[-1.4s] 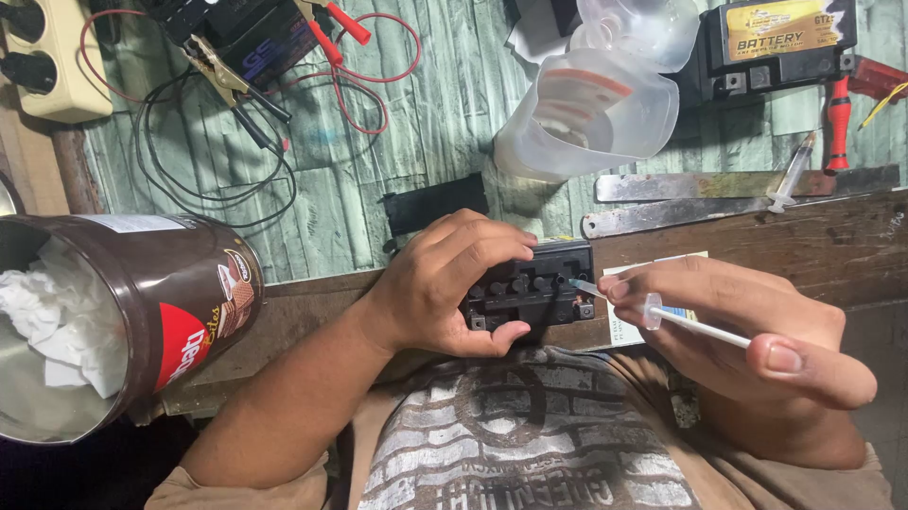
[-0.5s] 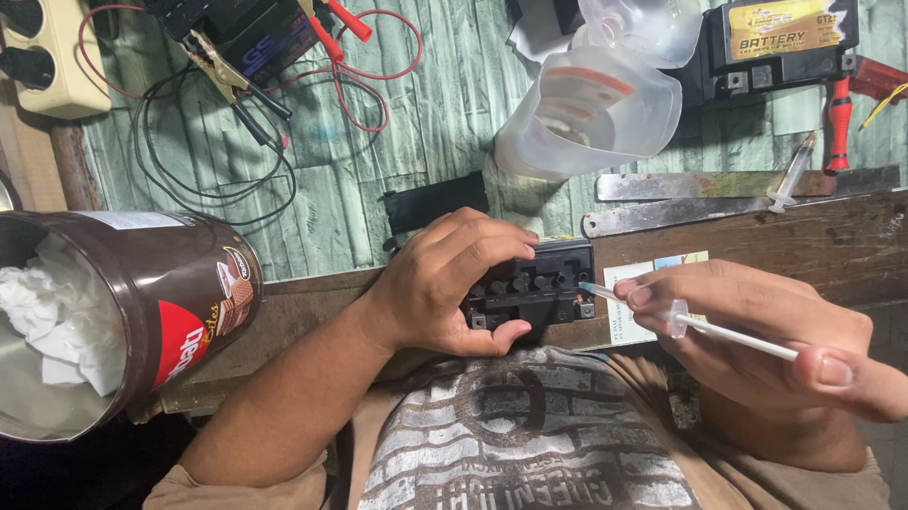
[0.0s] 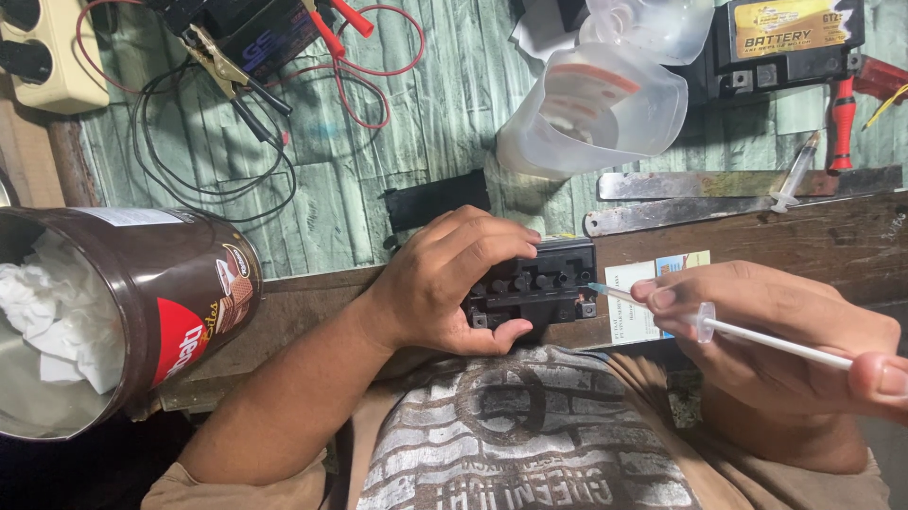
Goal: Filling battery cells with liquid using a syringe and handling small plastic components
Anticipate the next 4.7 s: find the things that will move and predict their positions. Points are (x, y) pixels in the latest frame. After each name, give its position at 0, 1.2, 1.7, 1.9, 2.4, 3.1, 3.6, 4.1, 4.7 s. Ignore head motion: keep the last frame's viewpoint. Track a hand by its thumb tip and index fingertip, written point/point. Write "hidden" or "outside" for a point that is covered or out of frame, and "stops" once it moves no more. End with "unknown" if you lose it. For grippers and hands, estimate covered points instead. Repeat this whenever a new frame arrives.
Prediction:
thin syringe with white plunger and blue tip: (702, 323) (703, 324) (717, 327) (725, 329) (718, 327) (690, 319) (677, 315) (666, 312) (663, 306)
right hand: (692, 317)/(666, 302) (811, 340)/(667, 317) (820, 334)/(679, 315) (838, 347)/(683, 319) (815, 346)/(675, 313) (730, 326)/(668, 317) (673, 313)/(754, 339) (677, 322)/(737, 346) (667, 307)/(742, 330)

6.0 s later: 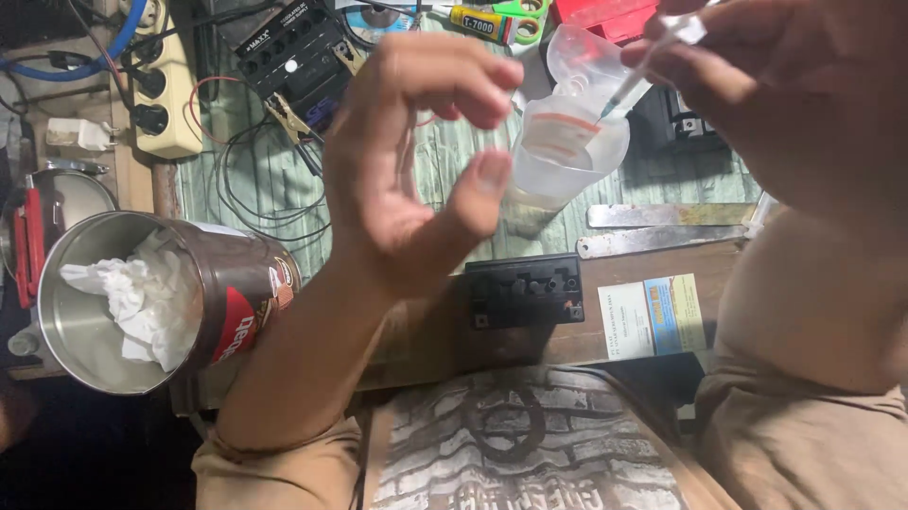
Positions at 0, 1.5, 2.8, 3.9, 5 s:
thin syringe with white plunger and blue tip: (645, 65) (579, 76) stops
left hand: (495, 159)/(492, 119) (574, 97)/(573, 22) (585, 100)/(575, 43) (585, 102)/(568, 66) (586, 105)/(567, 79)
right hand: (649, 49)/(665, 40) (595, 79)/(586, 81) (591, 64)/(599, 74) (579, 73)/(601, 70) (589, 60)/(593, 58)

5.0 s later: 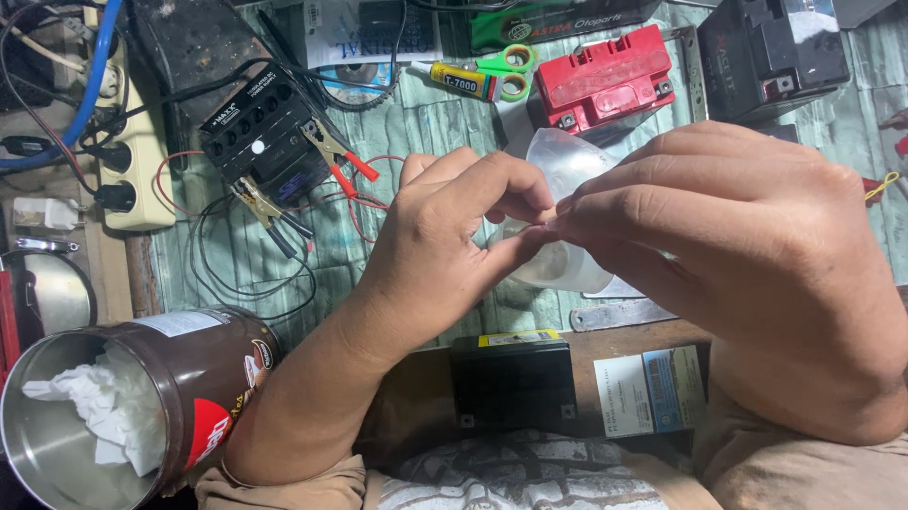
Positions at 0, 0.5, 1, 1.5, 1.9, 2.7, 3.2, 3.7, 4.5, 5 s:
right hand: (558, 230)/(563, 221) (554, 229)/(571, 218) (561, 225)/(586, 218) (559, 232)/(576, 217) (561, 230)/(572, 219) (587, 236)/(572, 233) (588, 245)/(588, 231) (595, 248)/(584, 222) (598, 244)/(592, 221) (601, 245)/(603, 217)

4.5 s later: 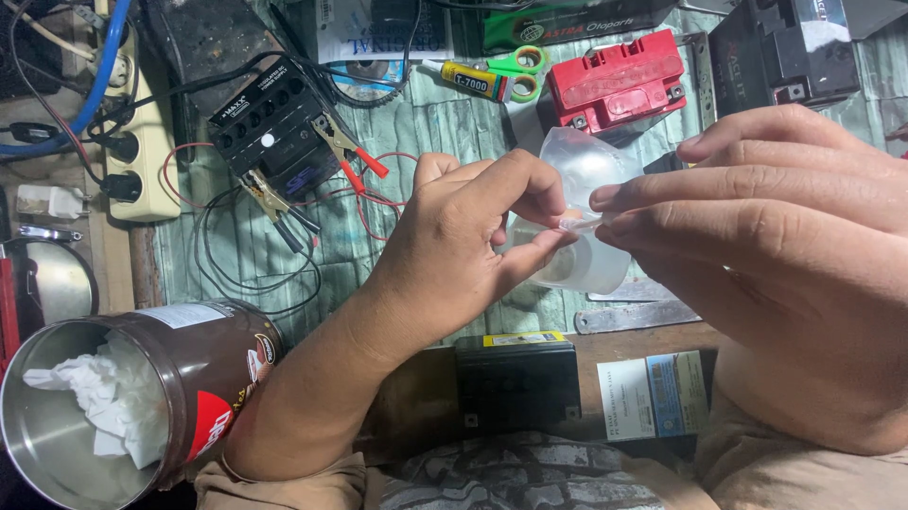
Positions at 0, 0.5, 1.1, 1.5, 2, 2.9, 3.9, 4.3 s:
thin syringe with white plunger and blue tip: (576, 222) (575, 222) (578, 223) (578, 224) (578, 224) (572, 194) (685, 134) (799, 426)
left hand: (577, 238)/(550, 220) (577, 238)/(550, 217) (573, 239)/(549, 217) (572, 241)/(549, 219) (572, 241)/(548, 219) (552, 222)/(558, 178) (460, 395)/(475, 326) (508, 441)/(505, 343)
right hand: (619, 241)/(613, 218) (622, 243)/(625, 214) (625, 243)/(628, 214) (622, 243)/(637, 218) (631, 233)/(649, 217) (583, 222)/(598, 133) (785, 88)/(782, 155) (858, 471)/(823, 402)

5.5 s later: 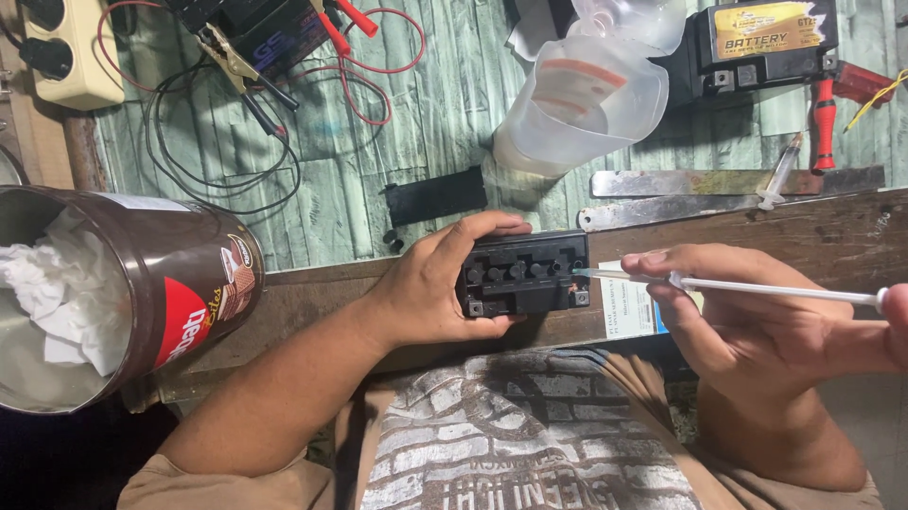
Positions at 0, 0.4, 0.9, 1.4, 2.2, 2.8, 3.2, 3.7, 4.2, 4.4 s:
thin syringe with white plunger and blue tip: (695, 283) (693, 285) (689, 284) (683, 285) (678, 287) (679, 287) (672, 284) (662, 290) (656, 286) (655, 286)
right hand: (669, 285)/(857, 298) (666, 281)/(855, 291) (667, 283)/(855, 292) (665, 291)/(672, 266) (657, 286)/(799, 283) (667, 294)/(716, 247) (666, 290)/(657, 269) (697, 312)/(640, 279) (664, 311)/(627, 274) (740, 298)/(631, 282)

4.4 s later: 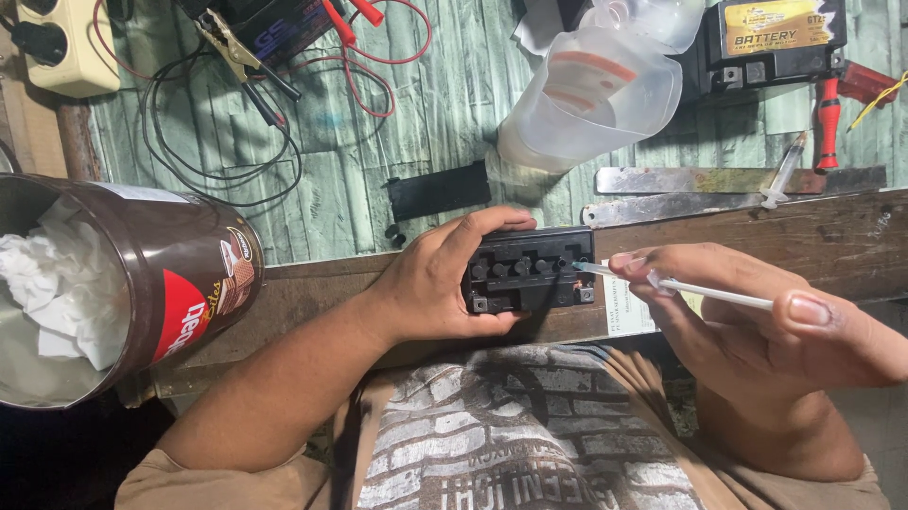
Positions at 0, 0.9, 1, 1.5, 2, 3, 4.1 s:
thin syringe with white plunger and blue tip: (664, 283) (664, 282) (663, 282) (661, 283) (658, 281) (651, 281) (642, 277)
right hand: (751, 297)/(638, 279) (640, 287)/(783, 314) (640, 291)/(778, 314) (645, 289)/(775, 313) (644, 287)/(760, 299) (649, 292)/(728, 289) (653, 289)/(694, 288)

